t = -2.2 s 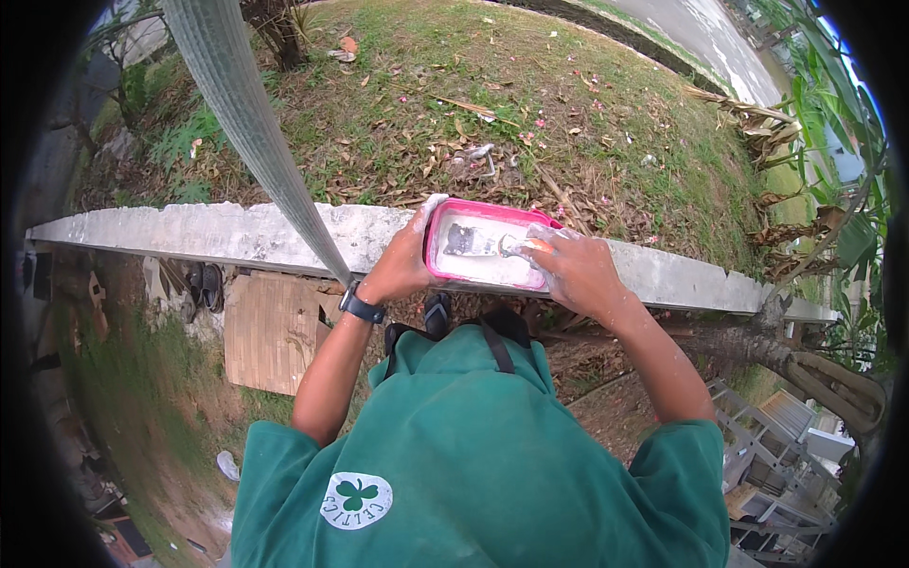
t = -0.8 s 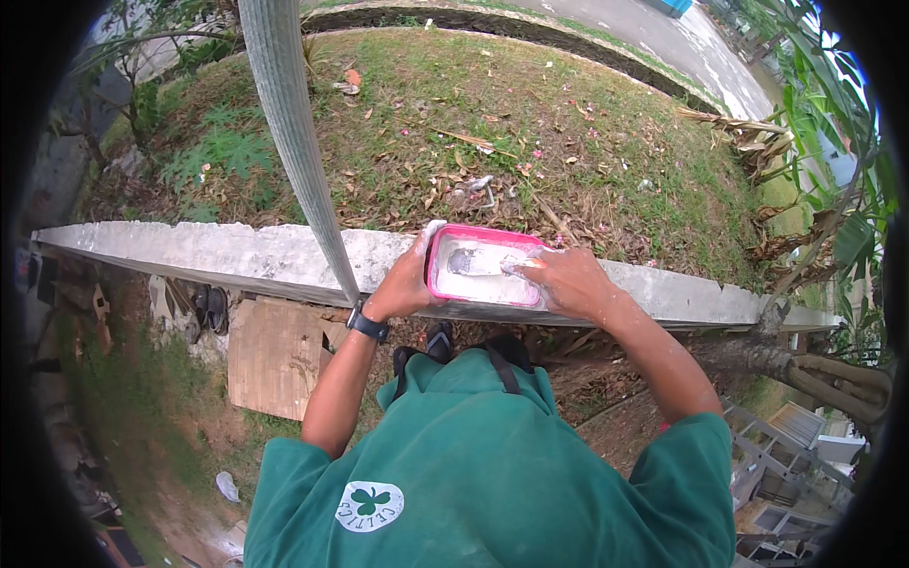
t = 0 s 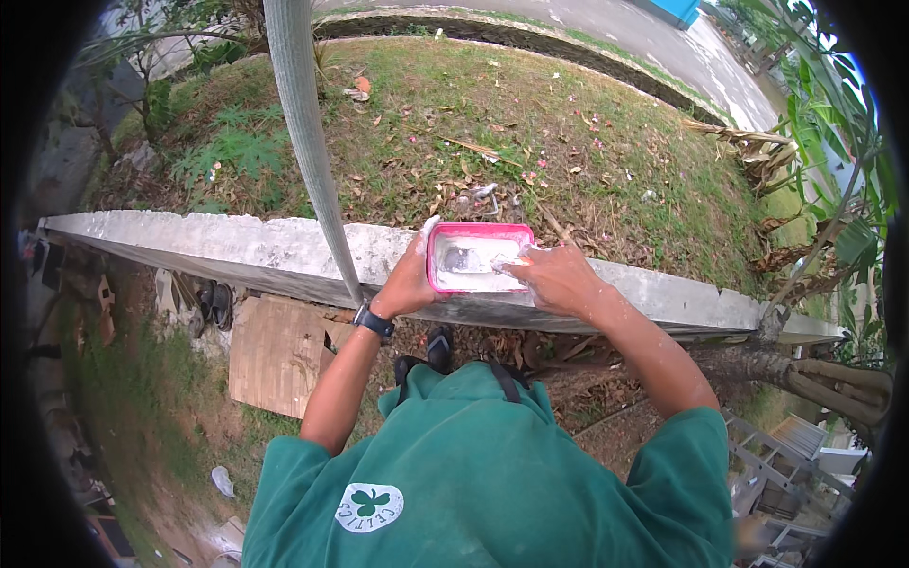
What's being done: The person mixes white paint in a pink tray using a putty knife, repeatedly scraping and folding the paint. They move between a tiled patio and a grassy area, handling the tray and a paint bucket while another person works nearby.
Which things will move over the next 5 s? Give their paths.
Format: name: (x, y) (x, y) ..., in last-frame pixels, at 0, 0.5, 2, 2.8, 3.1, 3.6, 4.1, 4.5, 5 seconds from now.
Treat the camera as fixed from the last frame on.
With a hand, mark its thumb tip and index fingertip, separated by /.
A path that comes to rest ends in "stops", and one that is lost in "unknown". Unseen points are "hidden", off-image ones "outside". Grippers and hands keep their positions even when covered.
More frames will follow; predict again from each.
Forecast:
pink plastic tray: (480, 258) (501, 268) (513, 277) stops
putty knife: (497, 264) (526, 277) (520, 295) (506, 288) (504, 310) (521, 319) (552, 309) (544, 308) (540, 266)
left hand: (460, 287)/(440, 219) (499, 327)/(450, 289) (484, 327)/(499, 245) (485, 321)/(507, 254) (484, 326)/(507, 250) (486, 330)/(501, 248) (485, 328)/(503, 250) (480, 332)/(498, 248) (481, 334)/(493, 242)
right hand: (535, 281)/(508, 263) (526, 321)/(528, 304) (509, 326)/(525, 305) (490, 323)/(511, 302) (494, 347)/(503, 331) (514, 353)/(524, 334) (571, 346)/(566, 323) (570, 343)/(560, 315) (575, 256)/(563, 253)

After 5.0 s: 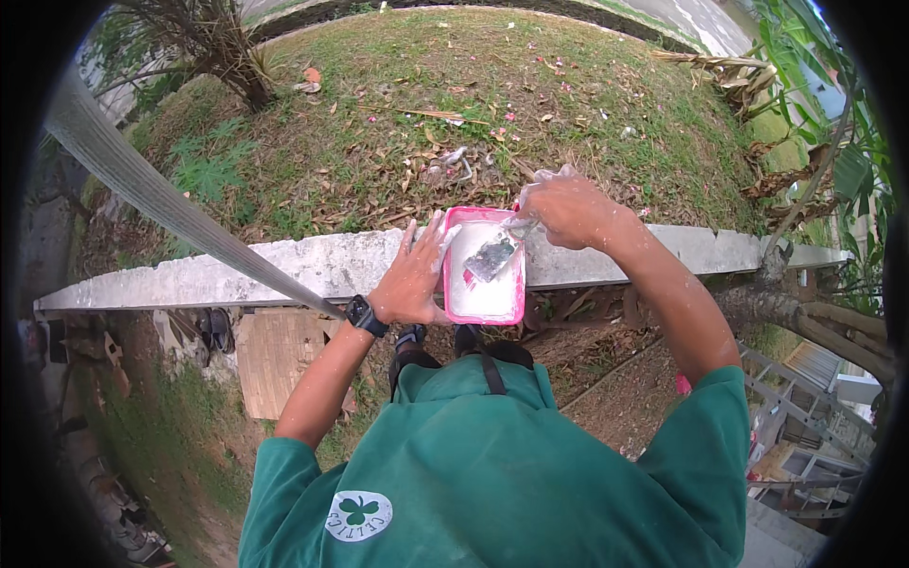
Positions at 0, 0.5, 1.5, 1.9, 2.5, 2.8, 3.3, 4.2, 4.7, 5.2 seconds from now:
pink plastic tray: (483, 266) (481, 265) (496, 261) (503, 261) (503, 260) (503, 261) (504, 263) (503, 263) (504, 262) (497, 260)
putty knife: (508, 241) (486, 258) (513, 314) (513, 324) (511, 297) (542, 313) (511, 246) (536, 303) (518, 299) hidden
left hand: (460, 322)/(453, 226) (461, 313)/(447, 230) (486, 320)/(461, 230) (492, 316)/(463, 246) (493, 318)/(466, 240) (493, 318)/(469, 248) stops
right hand: (546, 225)/(532, 223) (519, 228)/(498, 226) (537, 362)/(525, 323) (522, 374)/(521, 334) (530, 342)/(519, 307) (575, 339)/(566, 315) (529, 225)/(538, 220) (548, 363)/(547, 319) (517, 337)/(523, 324) (520, 276)/(525, 267)

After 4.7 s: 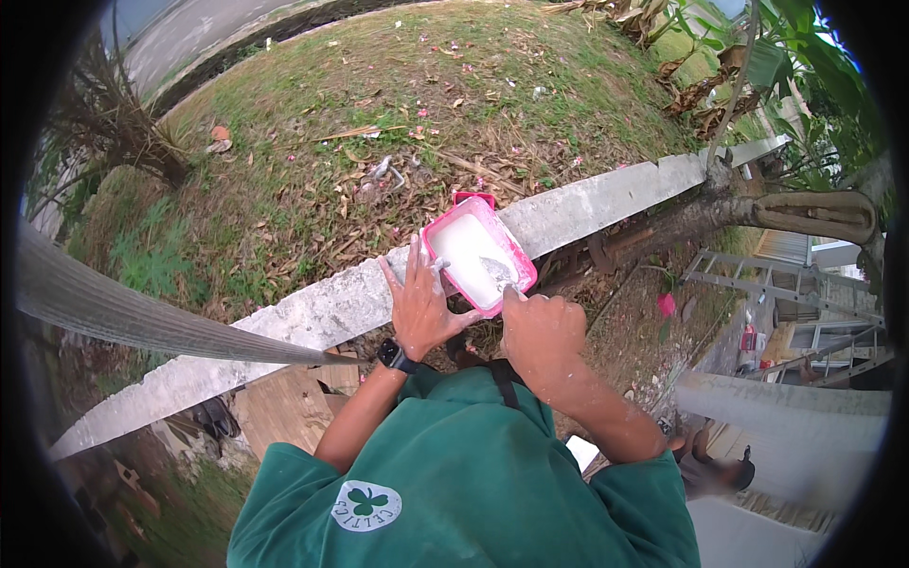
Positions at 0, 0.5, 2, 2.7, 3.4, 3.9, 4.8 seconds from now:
pink plastic tray: (479, 256) (471, 256) (476, 255) (472, 262) (629, 389) (687, 401) (748, 345)
putty knife: (507, 285) hidden (501, 277) (502, 288) (649, 407) (694, 418) (756, 357)
left hand: (486, 312)/(439, 260) (488, 311)/(442, 258) (444, 240)/(424, 212) (430, 210)/(420, 216) (609, 347)/(612, 343) (686, 373)/(684, 374) (742, 319)/(739, 324)
right hand: (519, 320)/(520, 307) (503, 265)/(505, 255) (531, 312)/(515, 286) (508, 312)/(522, 297) (642, 424)/(651, 413) (690, 428)/(695, 421) (754, 366)/(758, 364)

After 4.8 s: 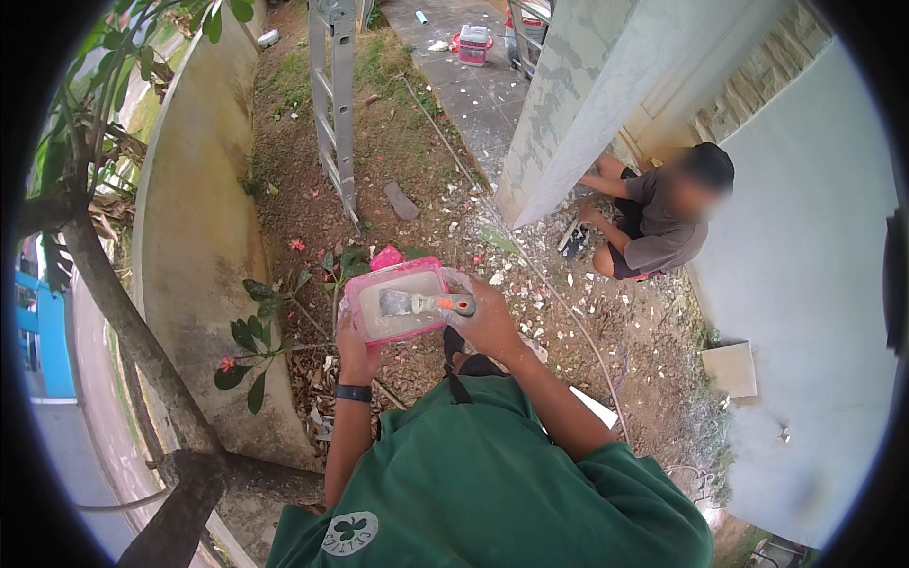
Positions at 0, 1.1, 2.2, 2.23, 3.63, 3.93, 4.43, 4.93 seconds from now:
pink plastic tray: (399, 301) (411, 101) (418, 32) (417, 29) (455, 5) (438, 20) (428, 42) (428, 41)
putty knife: (422, 304) (425, 84) (425, 34) (424, 31) outside (439, 14) (425, 37) (424, 35)
left hand: (349, 308)/(364, 292) (379, 108)/(391, 107) (399, 32)/(402, 38) (399, 29)/(401, 35) outside/(459, 5) (446, 15)/(448, 22) (440, 40)/(444, 46) (440, 59)/(448, 65)
right hand: (443, 314)/(447, 274) (437, 100)/(446, 100) (437, 35)/(441, 38) (435, 32)/(440, 35) (448, 7)/(450, 12) (430, 20)/(428, 25) (417, 42)/(417, 48) (434, 57)/(432, 62)

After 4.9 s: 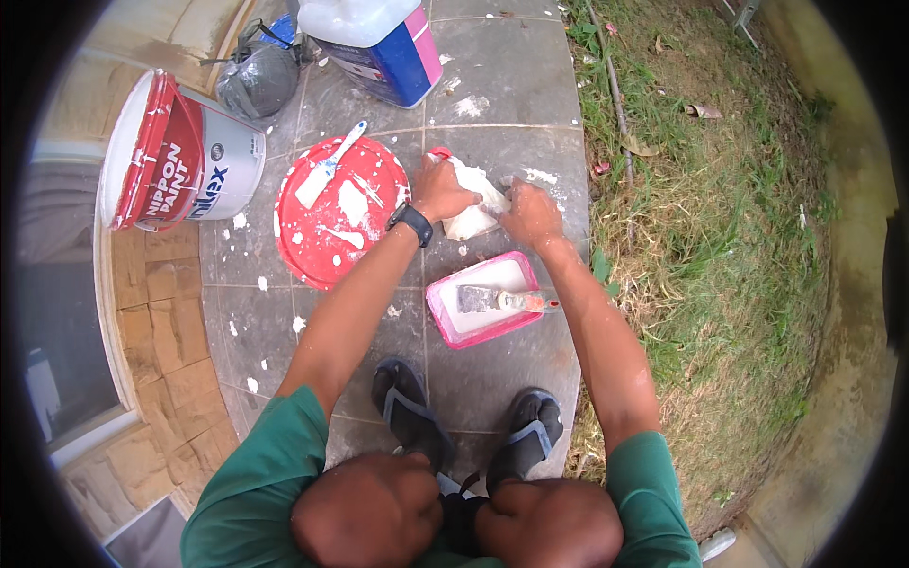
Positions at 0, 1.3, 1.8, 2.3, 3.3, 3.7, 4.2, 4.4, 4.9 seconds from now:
small bag of white powder: (473, 203) (486, 262) (481, 273) (465, 269) (479, 269) (468, 229) (476, 184) (471, 187) (463, 191)
left hand: (475, 202)/(456, 176) (476, 301)/(491, 236) (465, 311)/(480, 248) (459, 303)/(466, 247) (471, 300)/(470, 246) (453, 219)/(461, 206) (448, 176)/(439, 172) (439, 187)/(424, 171) (428, 283)/(429, 272)
right hand: (496, 207)/(509, 193) (514, 264)/(504, 249) (513, 275)/(507, 259) (493, 278)/(491, 258) (507, 272)/(508, 256) (501, 233)/(501, 214) (557, 290)/(565, 264) (534, 309)/(547, 283) (568, 309)/(545, 286)

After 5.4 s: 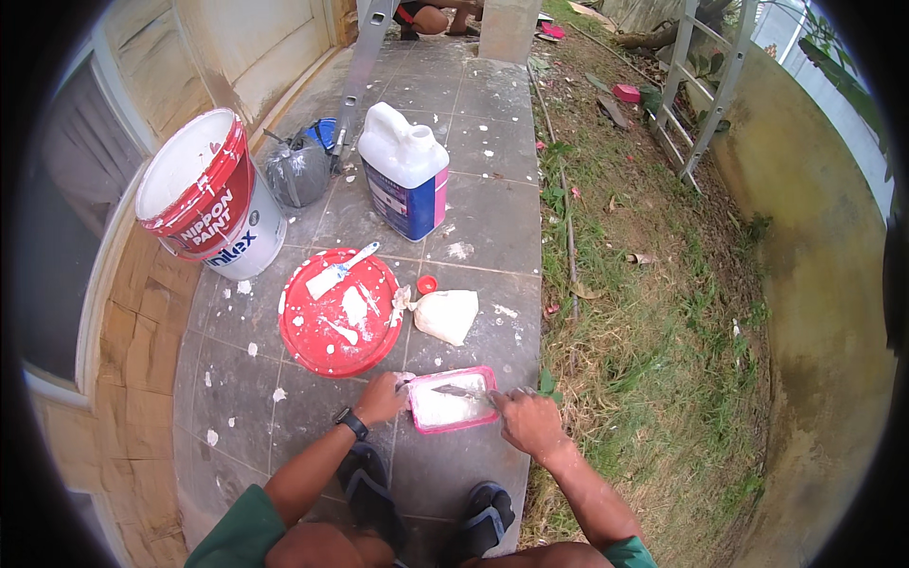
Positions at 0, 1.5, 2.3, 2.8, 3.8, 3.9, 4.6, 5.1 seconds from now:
pink plastic tray: (453, 399) (457, 386) (459, 394) (462, 397) (483, 406) (485, 407) (493, 415) (501, 412)
putty knife: (477, 395) (473, 397) (484, 404) (495, 426) (507, 420) (516, 417) (503, 424) (490, 424)
left hand: (407, 387)/(408, 379) (421, 392)/(417, 377) (427, 399)/(425, 395) (429, 403)/(425, 398) (459, 447)/(458, 439) (461, 449)/(460, 437) (492, 459)/(493, 461) (460, 424)/(463, 422)
right hand: (512, 412)/(499, 396) (509, 424)/(483, 398) (514, 431)/(493, 411) (519, 450)/(507, 433) (527, 456)/(523, 429) (524, 448)/(521, 421) (507, 451)/(510, 430) (487, 456)/(493, 434)

